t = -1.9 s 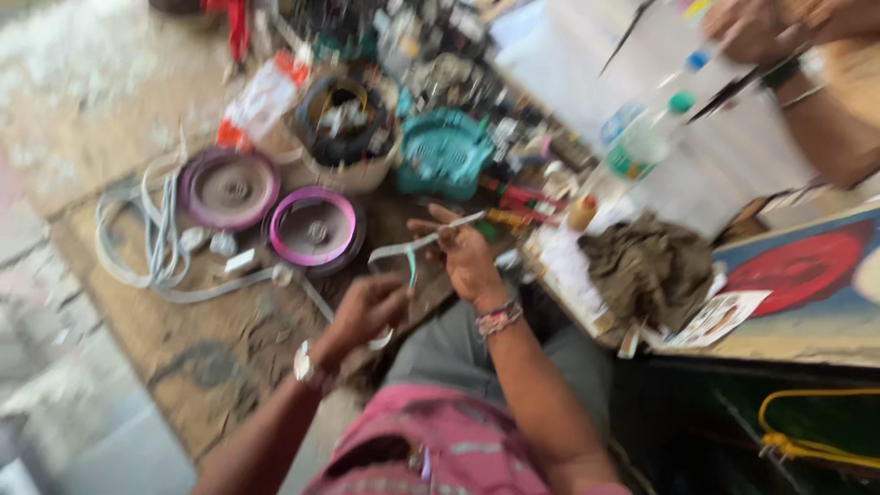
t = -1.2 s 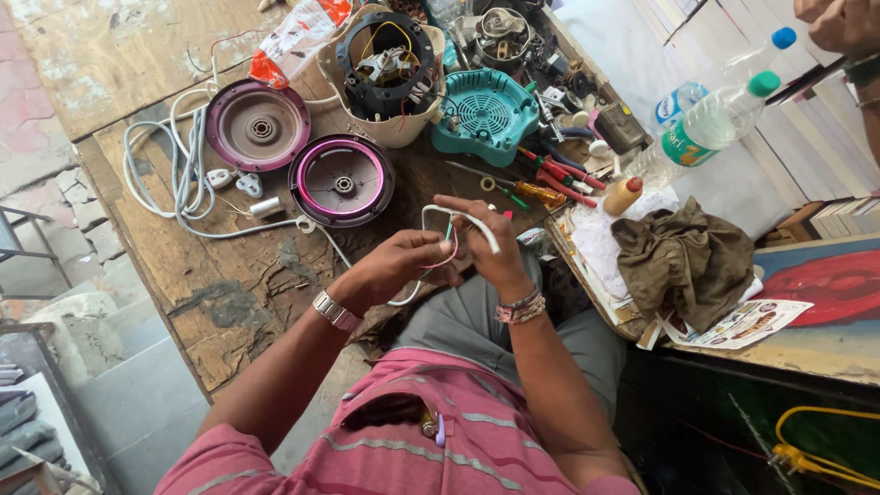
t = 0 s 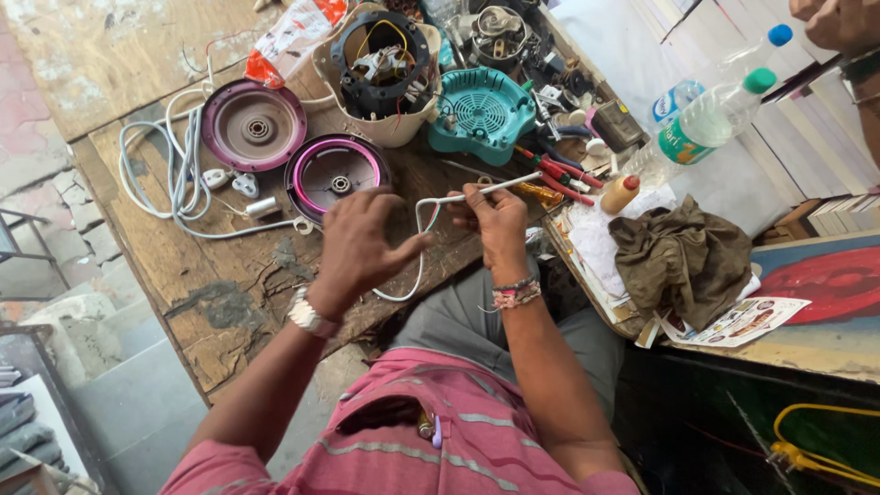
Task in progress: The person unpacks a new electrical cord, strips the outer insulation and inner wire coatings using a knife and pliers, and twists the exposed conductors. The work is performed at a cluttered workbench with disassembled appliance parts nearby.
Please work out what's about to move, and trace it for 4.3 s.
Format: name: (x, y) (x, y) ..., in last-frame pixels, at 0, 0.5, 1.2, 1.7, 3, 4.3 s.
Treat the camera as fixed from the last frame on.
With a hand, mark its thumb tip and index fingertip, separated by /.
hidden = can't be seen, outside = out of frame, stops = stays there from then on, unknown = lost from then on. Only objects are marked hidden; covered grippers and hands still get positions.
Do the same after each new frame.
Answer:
white electrical cord: (382, 294) (332, 260) (326, 238) (326, 237) (305, 226) (319, 231)
red-handled pliers: (555, 180) (555, 180) (555, 180) (551, 152) (500, 170) (438, 223)
piece of white cord sheath: (505, 184) (506, 192) (450, 181) (449, 181) (422, 160) (472, 177)
left hand: (421, 241)/(396, 208) (421, 224)/(412, 237) (389, 208)/(392, 228) (388, 209)/(391, 226) (364, 201)/(376, 216) (403, 197)/(404, 222)
right hand: (468, 186)/(464, 186) (476, 200)/(468, 200) (565, 191)/(563, 186) (568, 159)/(565, 152) (527, 213)/(513, 189) (432, 270)/(431, 254)

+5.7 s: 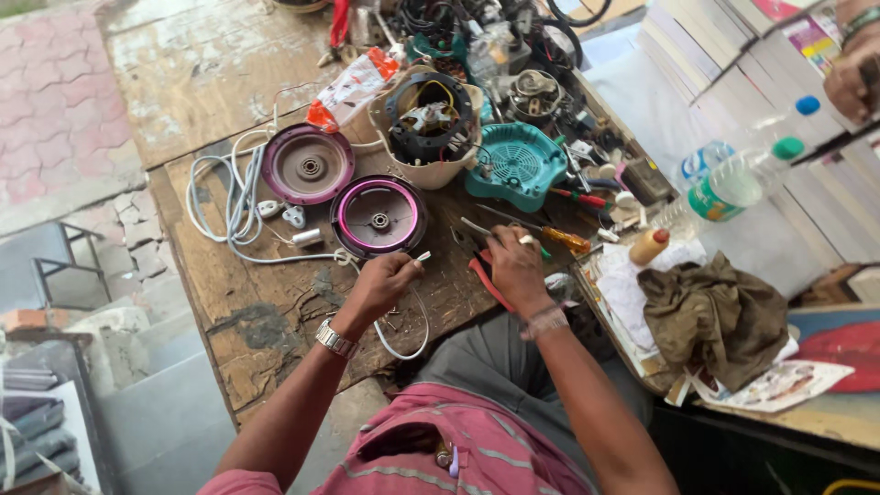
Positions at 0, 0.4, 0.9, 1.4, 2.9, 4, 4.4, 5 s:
white electrical cord: (346, 263) (350, 265) (354, 271) (348, 262) (352, 262) (359, 272) stops
red-handled pliers: (481, 261) (496, 291) (481, 260) (548, 280) (629, 293) (585, 298) (505, 273) (507, 266)
piece of white cord sheath: (492, 232) (514, 202) hidden hidden hidden hidden hidden hidden
left hand: (418, 265)/(416, 277) (414, 263)/(412, 277) (424, 267)/(419, 274) (416, 270)/(409, 271) (436, 208)/(449, 205) (452, 225)/(452, 221) (462, 238)/(461, 233) (463, 258)/(467, 252)
right hand: (486, 261)/(487, 250) (458, 252)/(446, 218) (476, 301)/(481, 269) (547, 309)/(556, 296) (510, 299)/(515, 278) (592, 330)/(580, 307) (516, 306)/(499, 286) (506, 301)/(508, 302)

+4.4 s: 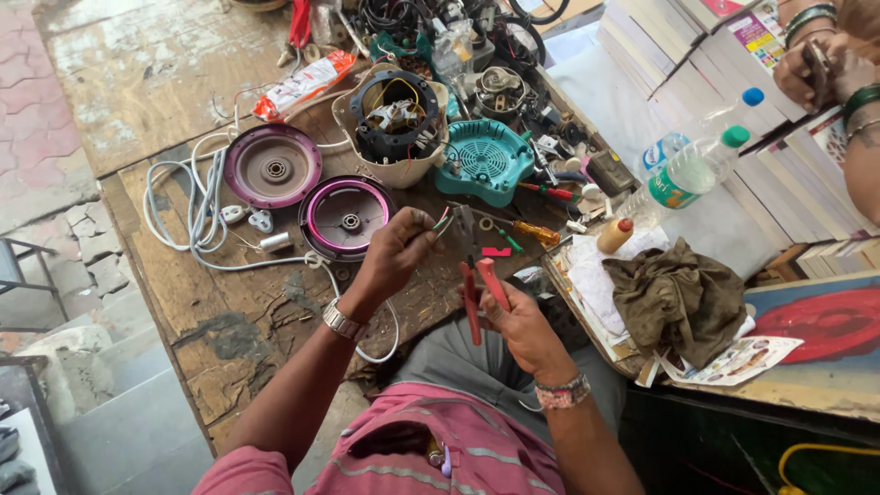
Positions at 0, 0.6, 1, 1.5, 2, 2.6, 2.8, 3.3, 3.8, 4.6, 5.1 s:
red-handled pliers: (477, 267) (479, 260) (474, 261) (454, 267) (456, 267) (452, 266) (448, 261) (454, 267) (453, 264) stops
left hand: (433, 234)/(432, 229) (435, 254)/(439, 247) (438, 252)/(436, 240) (431, 241)/(425, 251) (434, 245)/(427, 258) (413, 234)/(414, 238) (412, 225)/(413, 231) (407, 216)/(408, 224) (426, 224)/(422, 229) (433, 237)/(432, 242) (431, 234)/(427, 246)
right hand: (489, 299)/(473, 281) (480, 295)/(482, 296) (474, 301)/(488, 299) (447, 307)/(454, 288) (451, 302)/(459, 288) (482, 284)/(456, 298) (462, 284)/(440, 279) (455, 302)/(446, 282) (446, 300)/(454, 288) stops

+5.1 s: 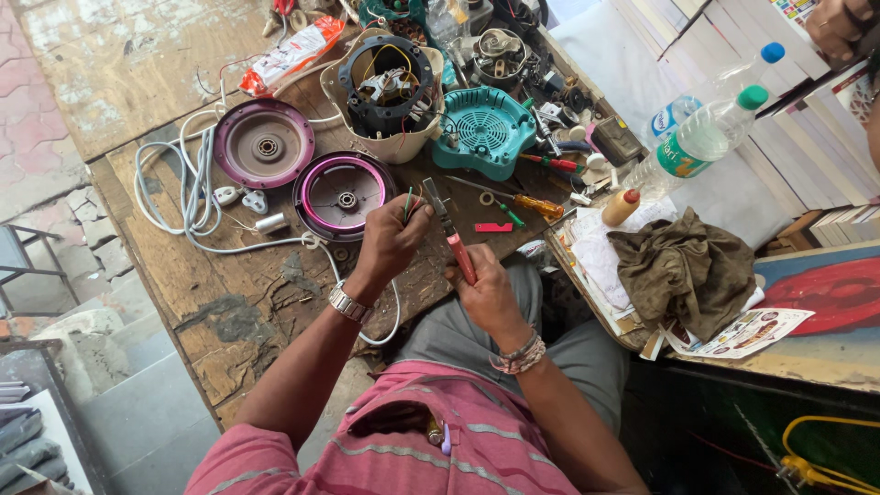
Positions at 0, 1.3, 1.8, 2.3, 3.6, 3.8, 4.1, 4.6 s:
white electrical cord: (331, 261) (333, 262) (321, 243) (331, 260) stops
red-handled pliers: (451, 235) (450, 231) (454, 239) (470, 229) (461, 228) (459, 227) (453, 229) (456, 235)
left hand: (428, 208)/(425, 222) (427, 210)/(424, 214) (413, 205)/(412, 210) (409, 199)/(406, 182) (431, 208)/(429, 208) (434, 212)/(433, 212) (431, 213)/(427, 212) (427, 217)/(416, 228)
right hand: (446, 271)/(452, 257) (448, 270)/(453, 254) (478, 258)/(458, 270) (465, 258)/(462, 247) (457, 266)/(457, 250) (453, 264)/(456, 246) (452, 268)/(461, 248) (461, 273)/(472, 248)

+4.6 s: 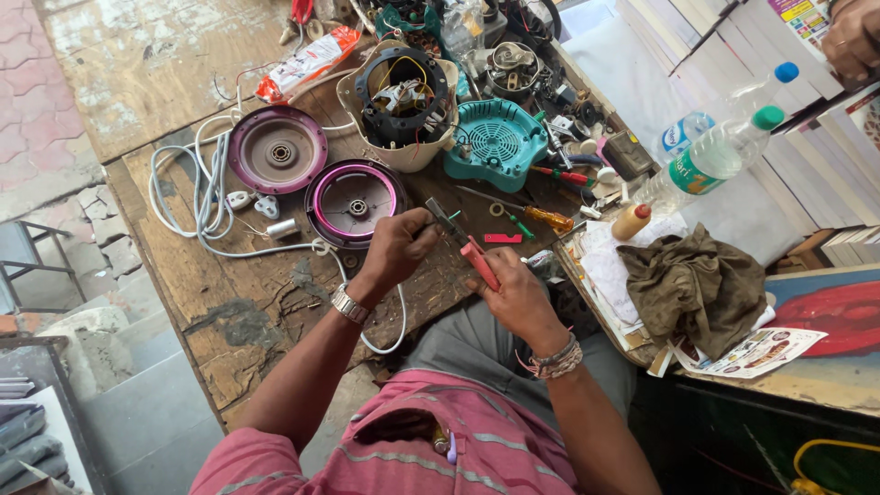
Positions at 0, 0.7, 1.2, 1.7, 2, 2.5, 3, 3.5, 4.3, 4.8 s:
white electrical cord: (341, 268) (338, 260) (342, 266) (340, 261) (342, 266) (336, 257) (331, 246) (341, 266) (335, 254) (341, 265)
red-handled pliers: (466, 246) (462, 237) (463, 239) (468, 251) (459, 247) (466, 266) (460, 265) (465, 247) (466, 263) (464, 244)
left hand: (438, 228)/(427, 238) (438, 222)/(433, 215) (437, 215)/(435, 226) (435, 225)/(430, 231) (433, 229)/(429, 237) (427, 237)/(425, 244) (419, 233)/(420, 241) (439, 231)/(434, 223) (422, 233)/(421, 241) (436, 224)/(432, 213)
right hand: (470, 285)/(482, 260) (461, 275)/(468, 266) (464, 279)/(470, 253) (480, 272)/(467, 281) (462, 282)/(473, 263) (490, 282)/(476, 303) (479, 289)/(467, 300) (463, 283)/(466, 268) (494, 287)/(475, 302) (464, 281)/(462, 277)

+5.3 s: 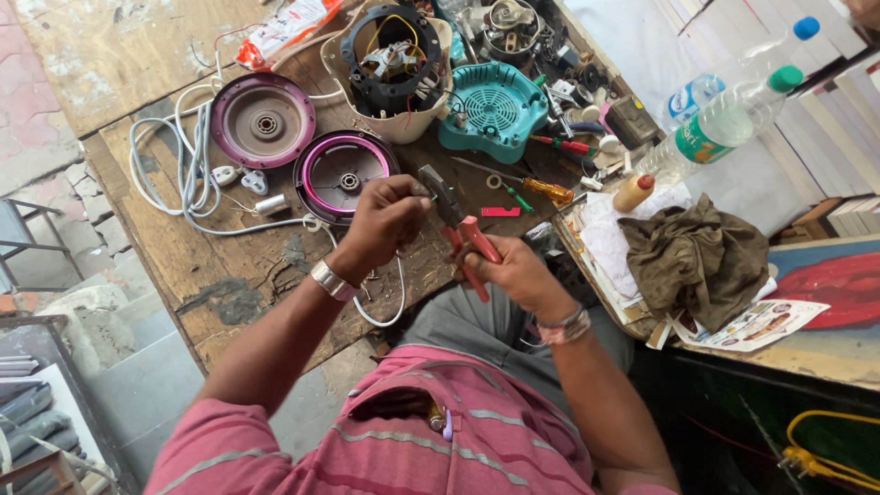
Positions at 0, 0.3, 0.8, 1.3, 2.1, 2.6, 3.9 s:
white electrical cord: (331, 239) (330, 231) (334, 242) (331, 236) (332, 237) (334, 240) (355, 279)
left hand: (427, 200)/(426, 206) (415, 205)/(415, 208) (432, 198)/(428, 190) (429, 189)/(426, 201) (429, 201)/(428, 196) (436, 190)/(431, 184) (405, 210)/(409, 213)
right hand: (468, 257)/(455, 256) (489, 256)/(470, 274) (459, 254)/(460, 239) (465, 254)/(466, 231) (467, 255)/(462, 247) (460, 255)/(460, 240) (466, 260)/(461, 267)

